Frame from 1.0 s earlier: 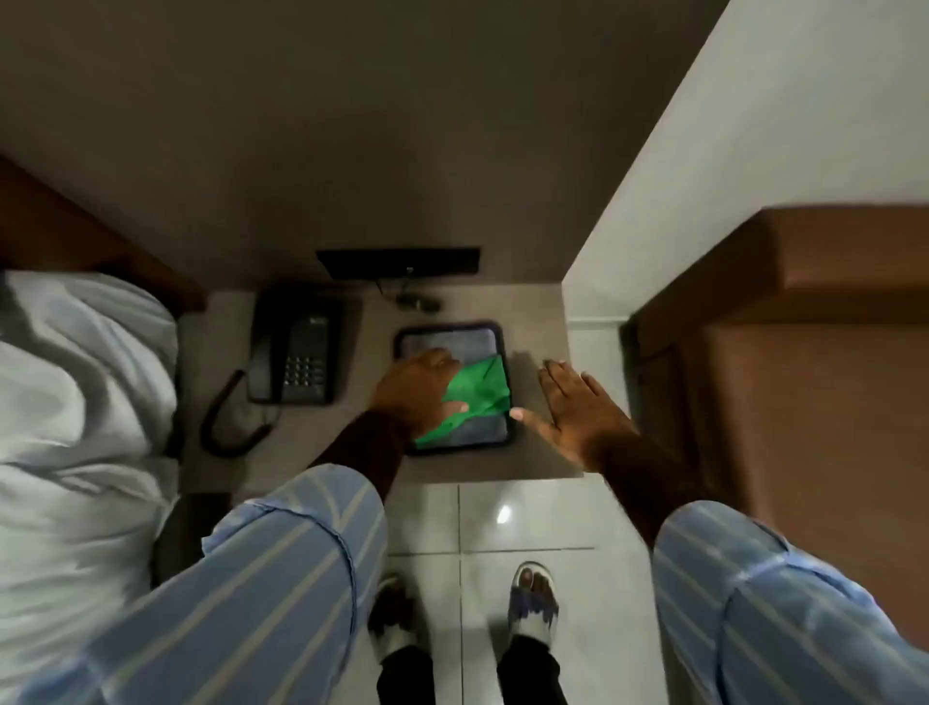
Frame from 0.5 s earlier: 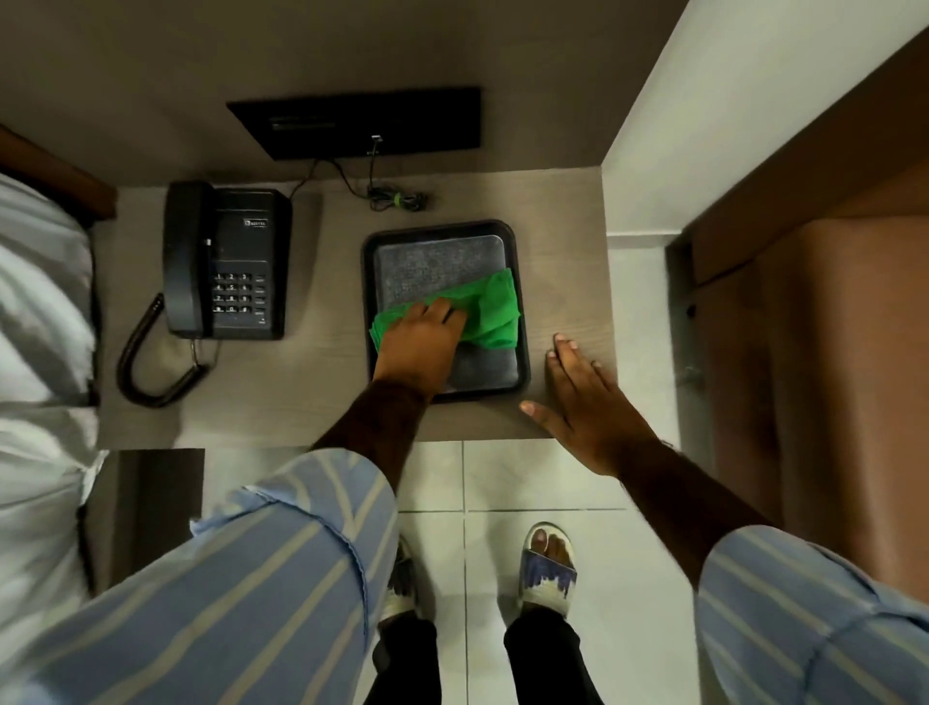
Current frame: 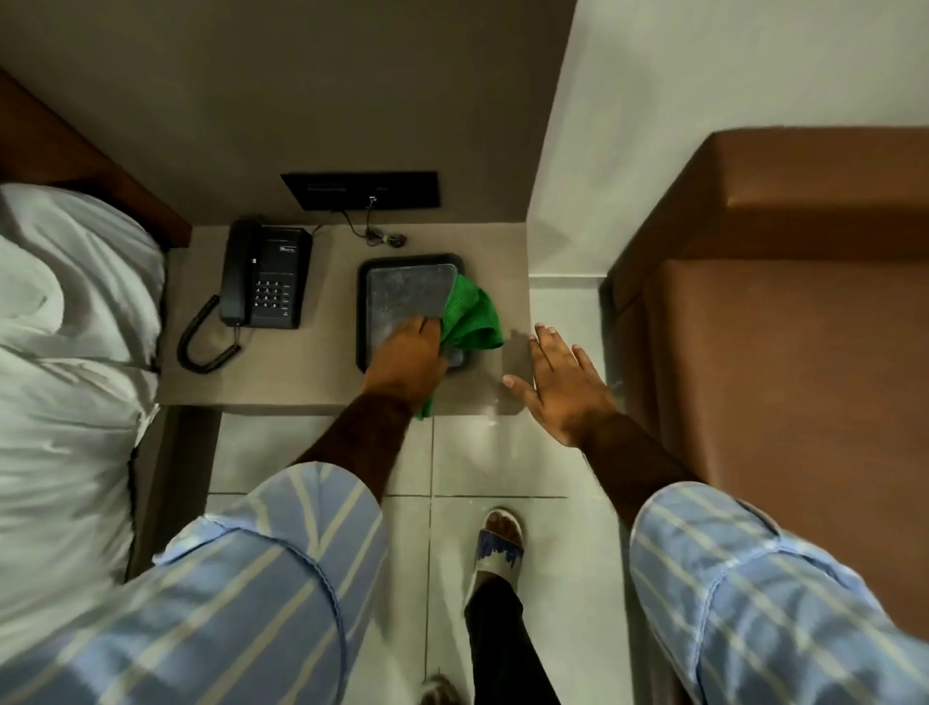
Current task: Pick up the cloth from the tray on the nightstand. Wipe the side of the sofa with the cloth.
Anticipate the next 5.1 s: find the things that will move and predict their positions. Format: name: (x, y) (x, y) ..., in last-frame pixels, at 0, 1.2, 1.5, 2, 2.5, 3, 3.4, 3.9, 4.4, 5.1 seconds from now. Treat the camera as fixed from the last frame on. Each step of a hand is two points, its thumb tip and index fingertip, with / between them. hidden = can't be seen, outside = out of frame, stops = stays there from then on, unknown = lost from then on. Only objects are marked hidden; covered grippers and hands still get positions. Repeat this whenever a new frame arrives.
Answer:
green cloth: (462, 326) (637, 564) (642, 537) (641, 526) (643, 565) (641, 625) (647, 691) (638, 605) (641, 590) (544, 602)
left hand: (447, 350)/(435, 327) (644, 576)/(638, 576) (654, 560)/(647, 553) (649, 551)/(643, 541) (653, 593)/(648, 583) (652, 657)/(648, 647) outside (653, 632)/(649, 635) (657, 622)/(653, 616) (518, 631)/(519, 625)
right hand: (508, 373)/(533, 332) (712, 605)/(750, 568) (710, 603)/(748, 568) (709, 602)/(748, 569) (709, 603)/(748, 569) (710, 603)/(749, 570) (712, 605)/(751, 571) (710, 603)/(748, 570) (708, 603)/(747, 569) (621, 601)/(663, 554)

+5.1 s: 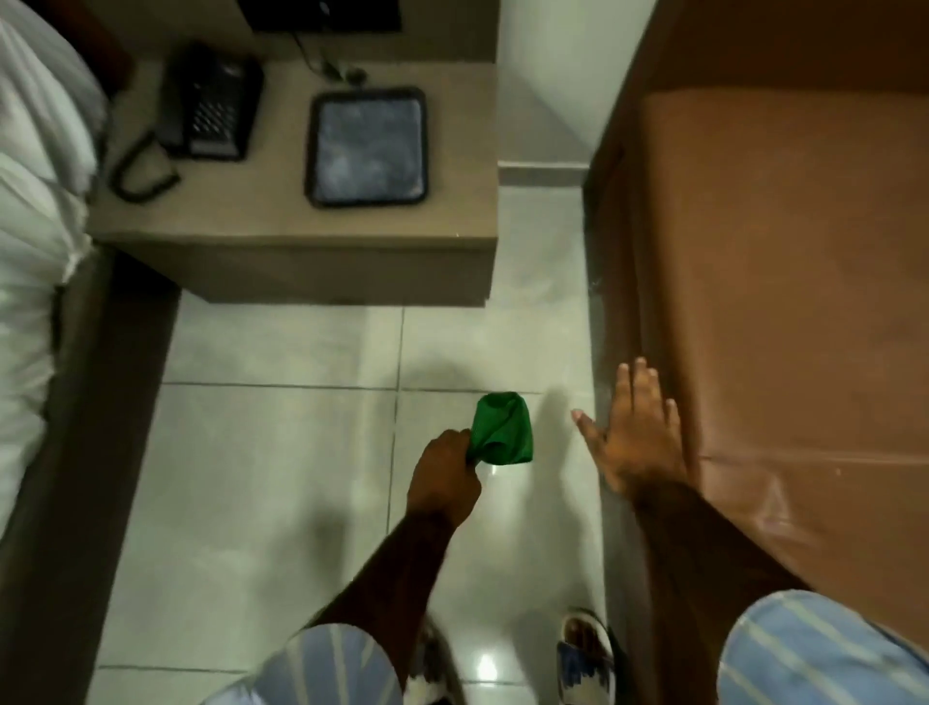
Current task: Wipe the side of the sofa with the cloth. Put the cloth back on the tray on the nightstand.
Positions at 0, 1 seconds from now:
green cloth: (499, 430) (393, 152)
left hand: (469, 457)/(471, 455) (374, 169)/(376, 144)
right hand: (581, 408)/(629, 364) (448, 186)/(462, 160)

